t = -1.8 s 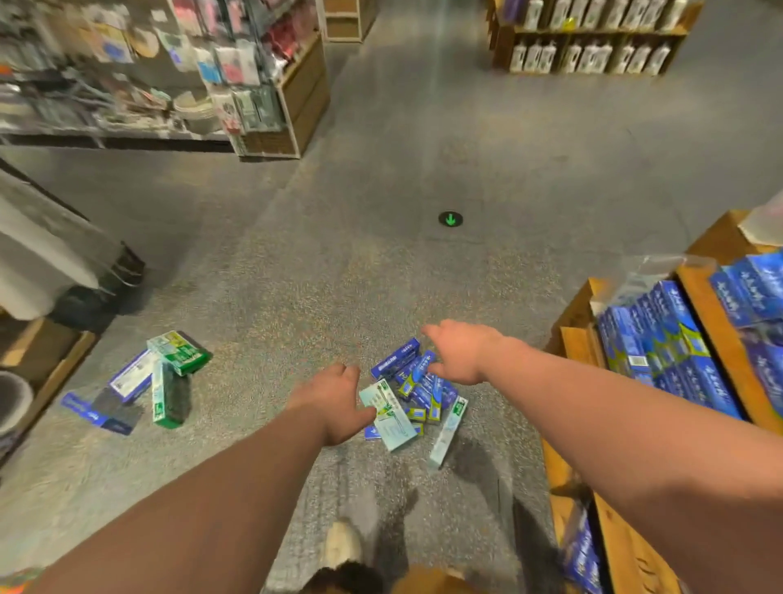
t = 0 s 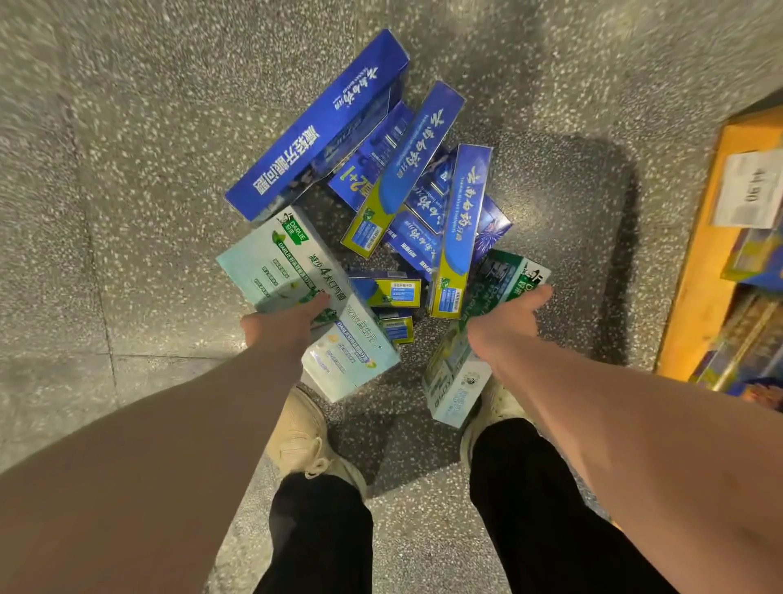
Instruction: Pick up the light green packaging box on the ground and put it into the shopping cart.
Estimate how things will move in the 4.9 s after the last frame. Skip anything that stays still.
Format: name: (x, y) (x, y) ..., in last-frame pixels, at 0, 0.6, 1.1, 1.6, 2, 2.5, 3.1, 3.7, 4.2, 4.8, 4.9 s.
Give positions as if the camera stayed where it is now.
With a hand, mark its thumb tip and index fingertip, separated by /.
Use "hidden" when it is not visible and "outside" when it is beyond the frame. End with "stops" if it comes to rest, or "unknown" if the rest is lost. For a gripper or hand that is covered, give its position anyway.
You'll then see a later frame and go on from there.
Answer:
light green toothpaste box: (306, 300) (327, 350) (297, 321) (284, 310) (273, 246) (15, 493) hidden hidden hidden outside outside
light green Darlie toothpaste box: (477, 337) (406, 330) (337, 334) (316, 313) (306, 257) outside hidden hidden hidden outside outside
left hand: (325, 295)/(278, 316) (344, 351)/(294, 343) (300, 335)/(272, 328) (312, 325)/(245, 321) (321, 350)/(228, 320) outside unknown
right hand: (485, 323)/(553, 288) (369, 324)/(457, 248) (305, 330)/(337, 266) (295, 300)/(316, 284) (278, 338)/(208, 307) outside unknown

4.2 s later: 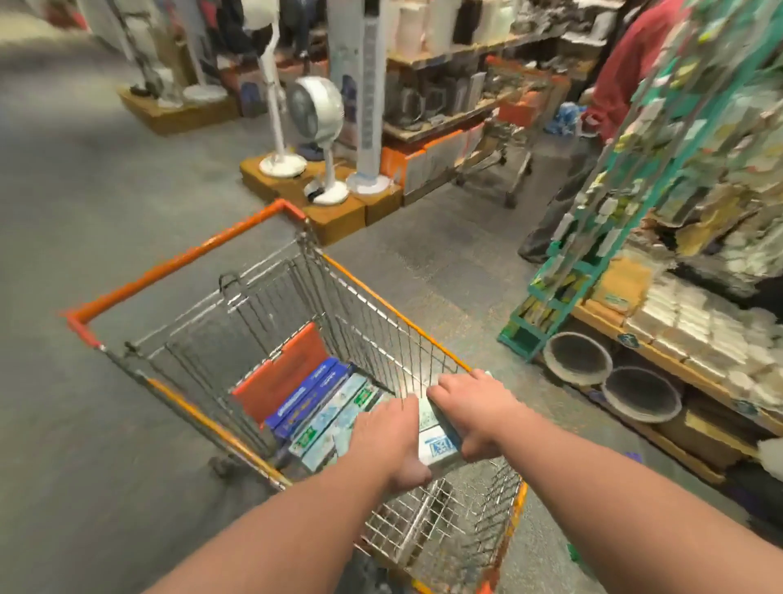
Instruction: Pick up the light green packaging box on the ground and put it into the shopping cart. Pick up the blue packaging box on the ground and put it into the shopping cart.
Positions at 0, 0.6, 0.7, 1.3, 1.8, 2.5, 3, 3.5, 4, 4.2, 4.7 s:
light green toothpaste box: (427, 418) (410, 456) (402, 459) (389, 467) stops
light green Darlie toothpaste box: (436, 445) (423, 467) (414, 469) (403, 477) stops
left hand: (443, 470)/(416, 414) (425, 481)/(390, 444) (415, 482)/(380, 444) (401, 496)/(369, 456) (406, 472)/(376, 445) (489, 465)/(496, 407) outside unknown
right hand: (455, 448)/(437, 398) (434, 466)/(404, 433) (420, 455)/(394, 433) (409, 467)/(384, 445) (426, 449)/(405, 413) (555, 505)/(587, 457) unknown

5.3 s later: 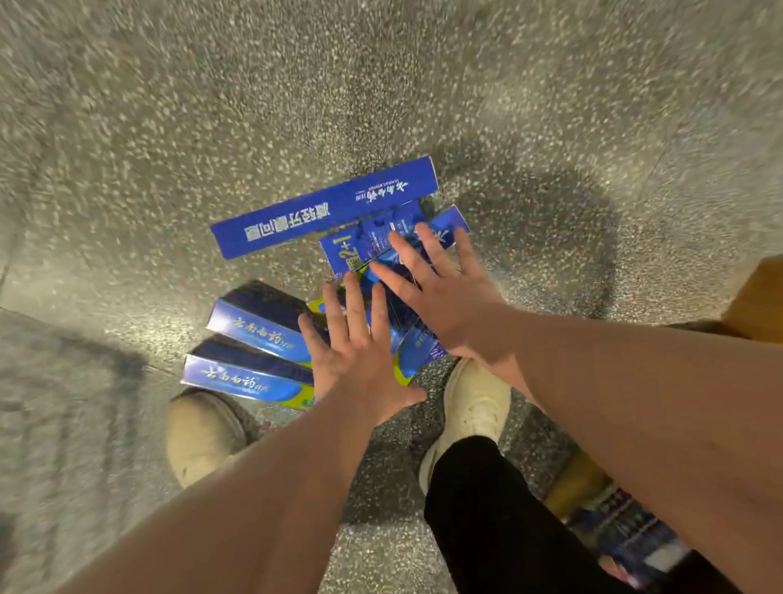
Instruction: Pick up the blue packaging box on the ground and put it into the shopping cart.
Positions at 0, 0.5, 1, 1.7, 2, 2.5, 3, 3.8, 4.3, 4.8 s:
pair of slim blue toothpaste boxes: (410, 300) (406, 299) (407, 303) hidden hidden hidden hidden hidden outside outside
left hand: (431, 383)/(369, 281) (406, 325)/(366, 252) (401, 322)/(363, 253) unknown
right hand: (432, 321)/(379, 258) (433, 280)/(391, 231) (428, 289)/(391, 239) unknown

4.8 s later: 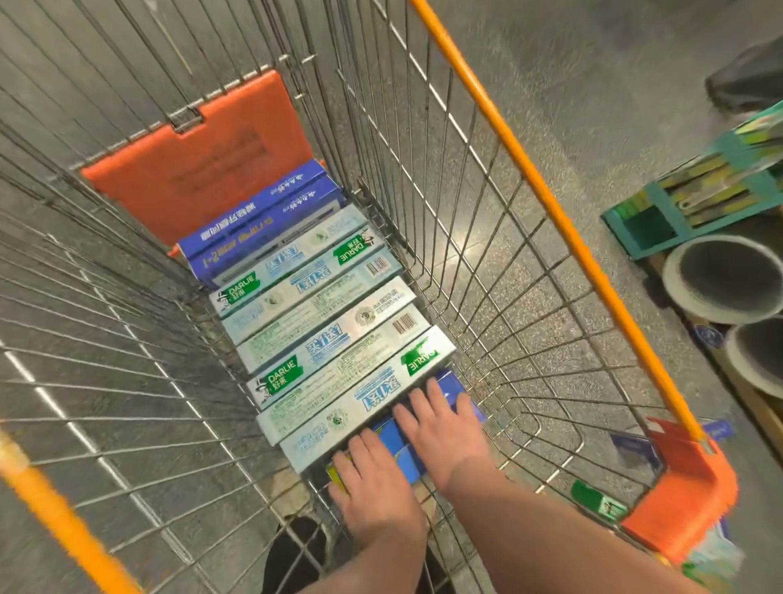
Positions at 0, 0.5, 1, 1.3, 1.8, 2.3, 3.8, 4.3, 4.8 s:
pair of slim blue toothpaste boxes: (400, 443) (409, 430) (414, 434) stops
left hand: (396, 478)/(360, 434) (415, 484)/(360, 459) (393, 482)/(359, 450) (459, 500)/(431, 431) unknown
right hand: (426, 436)/(398, 394) (453, 433)/(461, 372) (471, 442)/(472, 394) (591, 535)/(593, 451) unknown

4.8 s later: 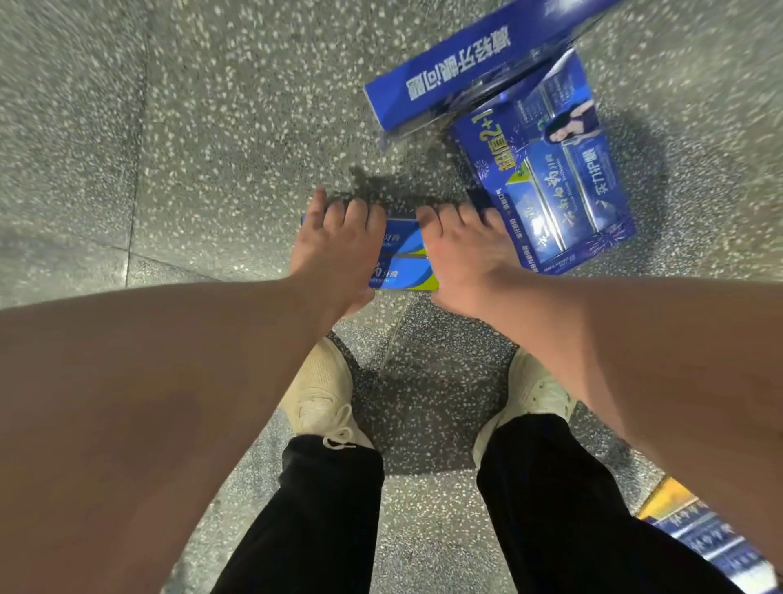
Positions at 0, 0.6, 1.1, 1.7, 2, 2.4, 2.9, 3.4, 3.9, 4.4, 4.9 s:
pair of slim blue and lime toothpaste boxes: (401, 255) hidden hidden hidden hidden hidden outside outside outside stops

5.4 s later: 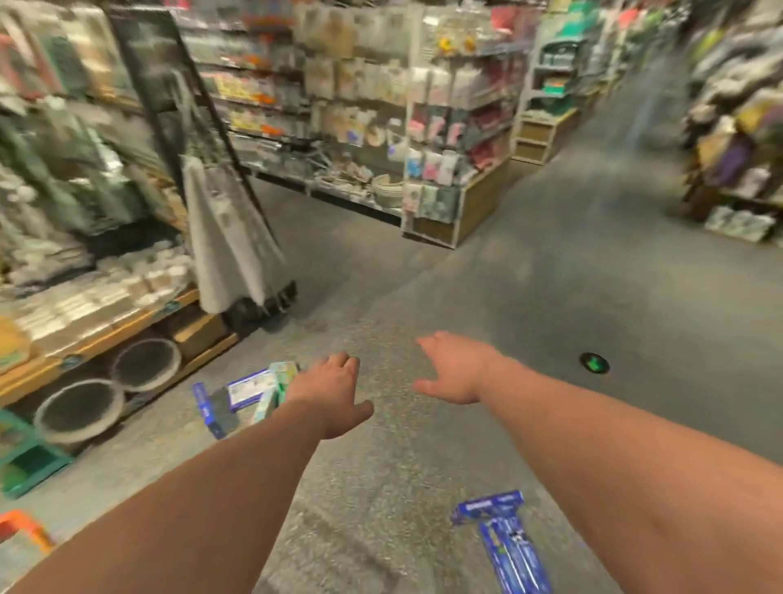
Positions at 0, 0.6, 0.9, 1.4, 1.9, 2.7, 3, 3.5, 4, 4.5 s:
large dark blue toothpaste box: (488, 505) (488, 505) (488, 505) (488, 505) (488, 505) (484, 499) (490, 501) (480, 507) (481, 489) (463, 361)
large blue 2+1 toothpaste pack: (515, 555) (515, 555) (515, 555) (515, 555) (515, 555) (512, 543) (501, 519) (484, 513) (488, 496) (476, 368)
left hand: (376, 401)/(357, 363) (531, 439)/(509, 404) (526, 419)/(513, 398) (508, 480)/(500, 462) (490, 515)/(486, 496) (488, 505)/(480, 498) (501, 513)/(489, 501) (480, 525)/(475, 493) (475, 498)/(475, 478) (461, 379)/(454, 355)
right hand: (411, 383)/(421, 340) (570, 438)/(574, 403) (554, 416)/(560, 391) (535, 491)/(548, 487) (503, 545)/(531, 537) (513, 533)/(522, 541) (498, 504)/(502, 515) (494, 515)/(482, 482) (498, 496)/(489, 475) (487, 371)/(469, 349)

